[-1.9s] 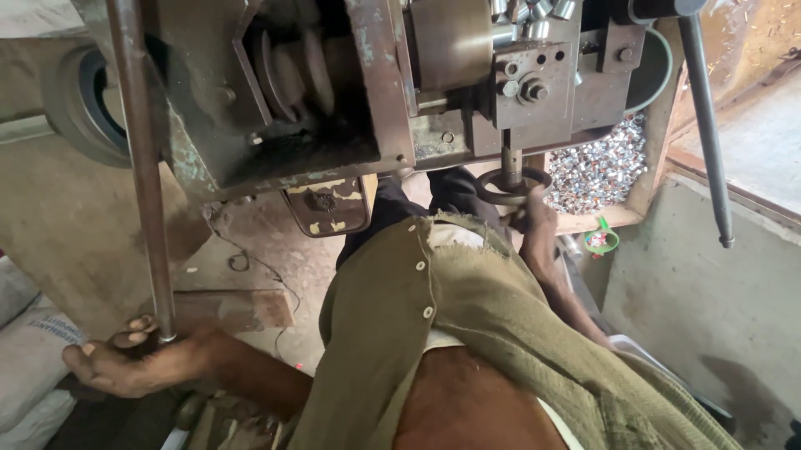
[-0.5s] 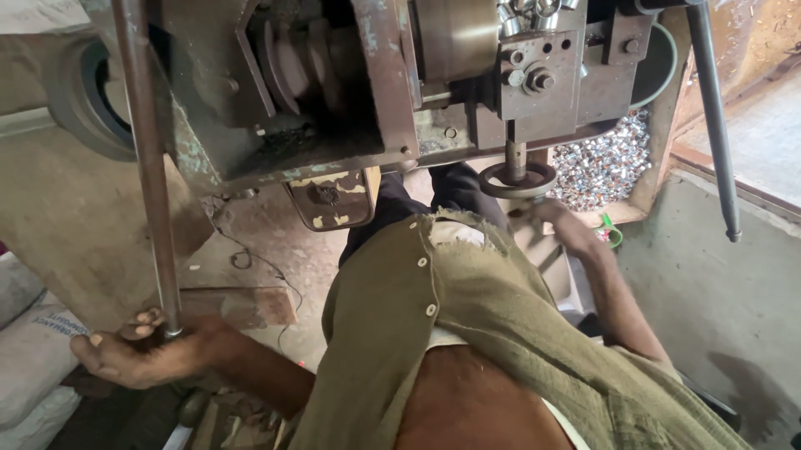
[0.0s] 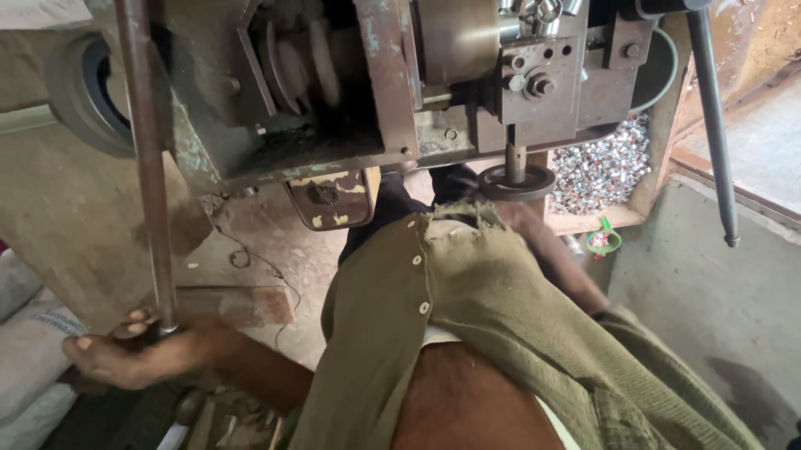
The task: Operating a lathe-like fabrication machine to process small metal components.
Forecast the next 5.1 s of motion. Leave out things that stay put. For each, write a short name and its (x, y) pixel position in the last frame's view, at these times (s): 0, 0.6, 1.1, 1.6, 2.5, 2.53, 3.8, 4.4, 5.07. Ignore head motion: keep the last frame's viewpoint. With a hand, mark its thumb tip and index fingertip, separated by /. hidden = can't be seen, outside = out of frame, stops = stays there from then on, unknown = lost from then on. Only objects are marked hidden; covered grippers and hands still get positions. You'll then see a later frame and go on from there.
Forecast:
long steel lever: (148, 162) (147, 163) (149, 165) (163, 167) (211, 179) (212, 181) (217, 182) (201, 170) (191, 176)
cross slide with tool post: (541, 86) (537, 93) (539, 92) (542, 86) (506, 55) (506, 56) (519, 47) (520, 54) (533, 77)
left hand: (158, 314)/(95, 345) (124, 323)/(83, 339) (132, 319)/(90, 337) (144, 323)/(101, 341) (202, 336)/(194, 319) (203, 335)/(198, 320) (193, 325)/(192, 308) (168, 328)/(169, 311) (215, 353)/(134, 382)
right hand: (486, 197)/(483, 183) (530, 187)/(515, 182) (568, 178)/(534, 175) (535, 208)/(524, 207) (506, 199)/(492, 184) (506, 199)/(493, 183) (520, 207)/(512, 203) (501, 204)/(502, 178) (492, 203)/(487, 183)

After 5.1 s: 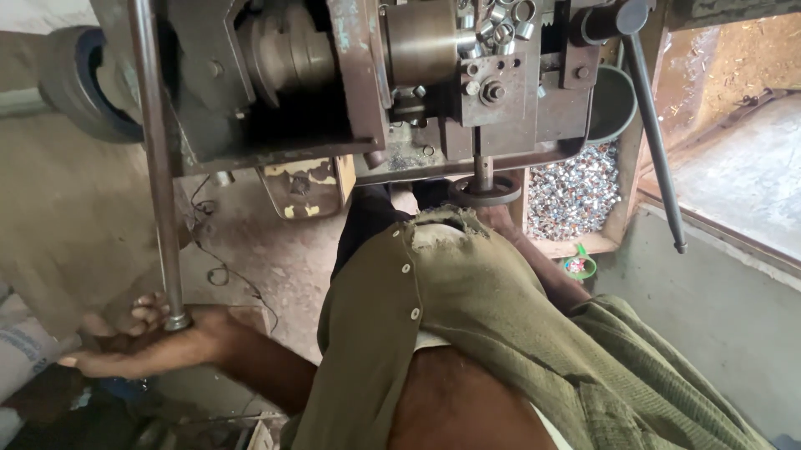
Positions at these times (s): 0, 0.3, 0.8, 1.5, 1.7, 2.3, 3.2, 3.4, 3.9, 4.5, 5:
long steel lever: (158, 156) (126, 161) (112, 147) (106, 165) (107, 161) (108, 165) (113, 157) (111, 159) (102, 160) (123, 156) (137, 157)
cross slide with tool post: (493, 91) (495, 116) (490, 117) (486, 118) (487, 119) (486, 116) (492, 116) (492, 115) (487, 108) (488, 110) (497, 118)
left hand: (170, 329)/(83, 354) (107, 317)/(40, 364) (73, 296)/(16, 332) (43, 381)/(19, 342) (69, 335)/(23, 345) (28, 367)/(45, 336) (34, 363)/(59, 335) (32, 361)/(51, 333) (29, 365)/(19, 337) (109, 315)/(58, 341) (71, 361)/(67, 329)
right hand: (459, 208)/(454, 189) (460, 209)/(450, 187) (456, 216)/(456, 196) (501, 207)/(494, 194) (448, 223)/(445, 206) (520, 193)/(487, 205) (540, 187)/(509, 219) (539, 184)/(512, 216) (451, 204)/(457, 191) (492, 205)/(494, 191) (462, 208)/(451, 198)

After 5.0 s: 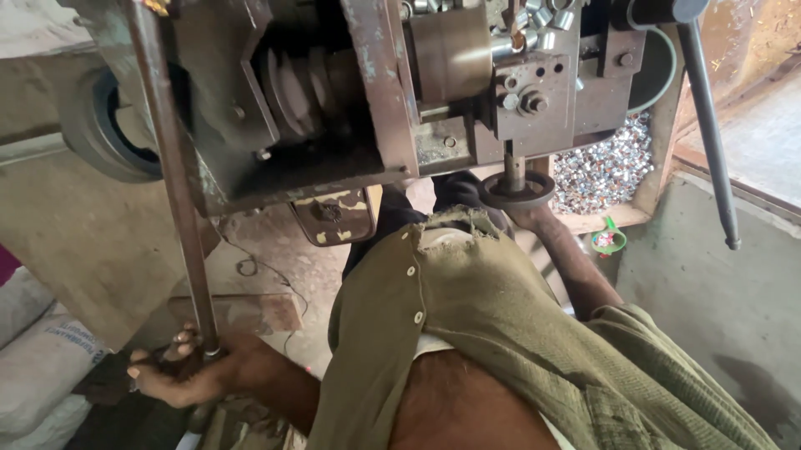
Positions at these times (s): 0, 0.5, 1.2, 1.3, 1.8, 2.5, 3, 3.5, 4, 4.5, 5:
long steel lever: (176, 181) (160, 191) (168, 177) (169, 177) (176, 183) (170, 180) (177, 185) (166, 178) stops
cross slide with tool post: (533, 104) (531, 110) (534, 93) (534, 91) (538, 86) (541, 76) (543, 89) (537, 91) (538, 93) (536, 85) (542, 80)
left hand: (142, 379)/(135, 348) (146, 363)/(99, 372) (164, 355)/(116, 360) (155, 360)/(115, 360) (136, 392)/(112, 356) (127, 385)/(119, 345) (168, 328)/(128, 377) (109, 383)/(119, 344) (139, 360)/(104, 365) (110, 383)/(108, 348) (120, 378)/(116, 346)
right hand: (497, 201)/(484, 192) (523, 197)/(522, 191) (579, 183)/(538, 194) (582, 179)/(542, 202) (589, 174)/(553, 206) (547, 192)/(537, 185) (497, 190)/(496, 182) (492, 204)/(490, 199) (579, 179)/(537, 180) (585, 171)/(543, 194) (510, 186)/(511, 183)

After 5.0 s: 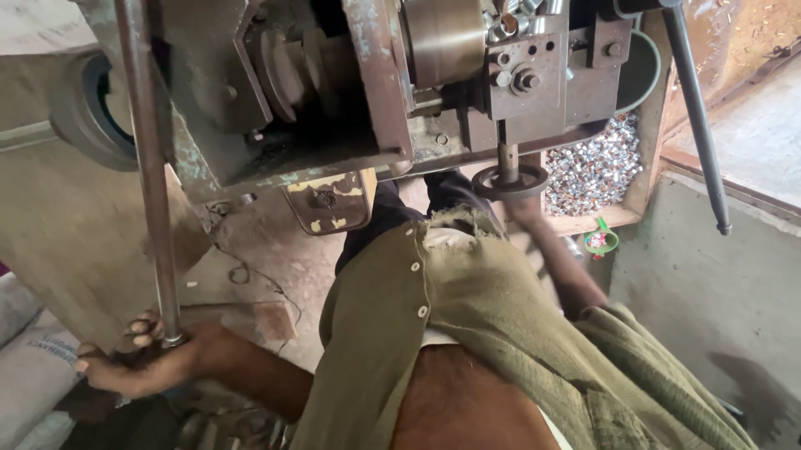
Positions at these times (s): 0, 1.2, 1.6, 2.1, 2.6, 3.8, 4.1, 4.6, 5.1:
long steel lever: (150, 169) (140, 173) (140, 178) (145, 178) (167, 178) (142, 177) (144, 174) (136, 181) (273, 79)
metal handwheel: (509, 181) (455, 167) hidden (382, 151) (377, 210) hidden hidden hidden (510, 260)
cross slide with tool post: (527, 80) (489, 77) (482, 84) (466, 71) (464, 97) (450, 84) (475, 87) (456, 75) (589, 159)
left hand: (95, 375)/(91, 341) (104, 372)/(69, 352) (114, 353)/(72, 359) (115, 349)/(81, 358) (133, 320)/(92, 340) (103, 360)/(66, 364) (77, 381)/(99, 347) (102, 365)/(66, 369) (105, 209)/(144, 210)
right hand: (497, 184)/(498, 181) (492, 196)/(485, 190) (558, 171)/(518, 178) (495, 186)/(500, 181) (495, 210)/(487, 205) (549, 173)/(514, 170) (561, 173)/(521, 178) (533, 165)/(509, 176) (539, 241)/(532, 234)

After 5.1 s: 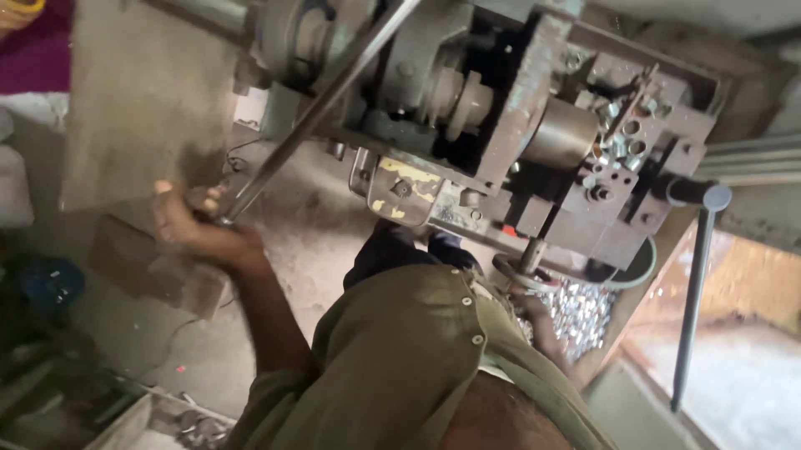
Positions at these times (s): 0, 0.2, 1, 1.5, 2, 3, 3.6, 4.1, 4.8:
long steel lever: (332, 94) (366, 90) (515, 158) (515, 158) (320, 177) (273, 208) (265, 205) (268, 196) (276, 196)
metal handwheel: (526, 273) (519, 287) (482, 228) stops
cross slide with tool post: (598, 193) (599, 208) (481, 117) stops
small metal ring: hidden hidden hidden hidden hidden (545, 127) (521, 185) (530, 191) (531, 184)
left hand: (154, 192)/(186, 197) (215, 165)/(219, 164) (381, 22)/(370, 4) (463, 236)/(440, 185) (336, 255)/(297, 227) (297, 269)/(291, 252) (289, 270)/(287, 259) (288, 272)/(276, 249) (291, 272)/(282, 251)
right hand: (538, 277)/(531, 269) (541, 278)/(533, 269) (554, 267)/(540, 255) (539, 249)/(524, 238) (515, 242)/(529, 241) (542, 134)/(547, 121) (503, 205)/(546, 154) (564, 197)/(532, 193) (555, 192)/(533, 194)

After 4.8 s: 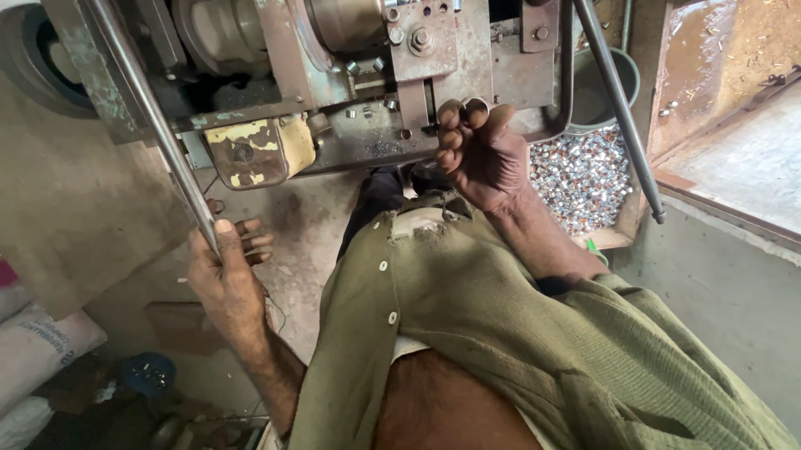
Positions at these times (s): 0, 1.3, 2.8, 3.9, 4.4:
long steel lever: (155, 115) (158, 130) (143, 125) (83, 135) (76, 124)
small metal ring: (476, 110) (461, 101) hidden hidden hidden
left hand: (222, 223)/(220, 205) (222, 223)/(215, 204) (218, 223)/(221, 212) (202, 218)/(212, 214) (200, 212)/(213, 209)
right hand: (502, 116)/(478, 121) (479, 103)/(467, 109) (495, 2)/outside outside outside

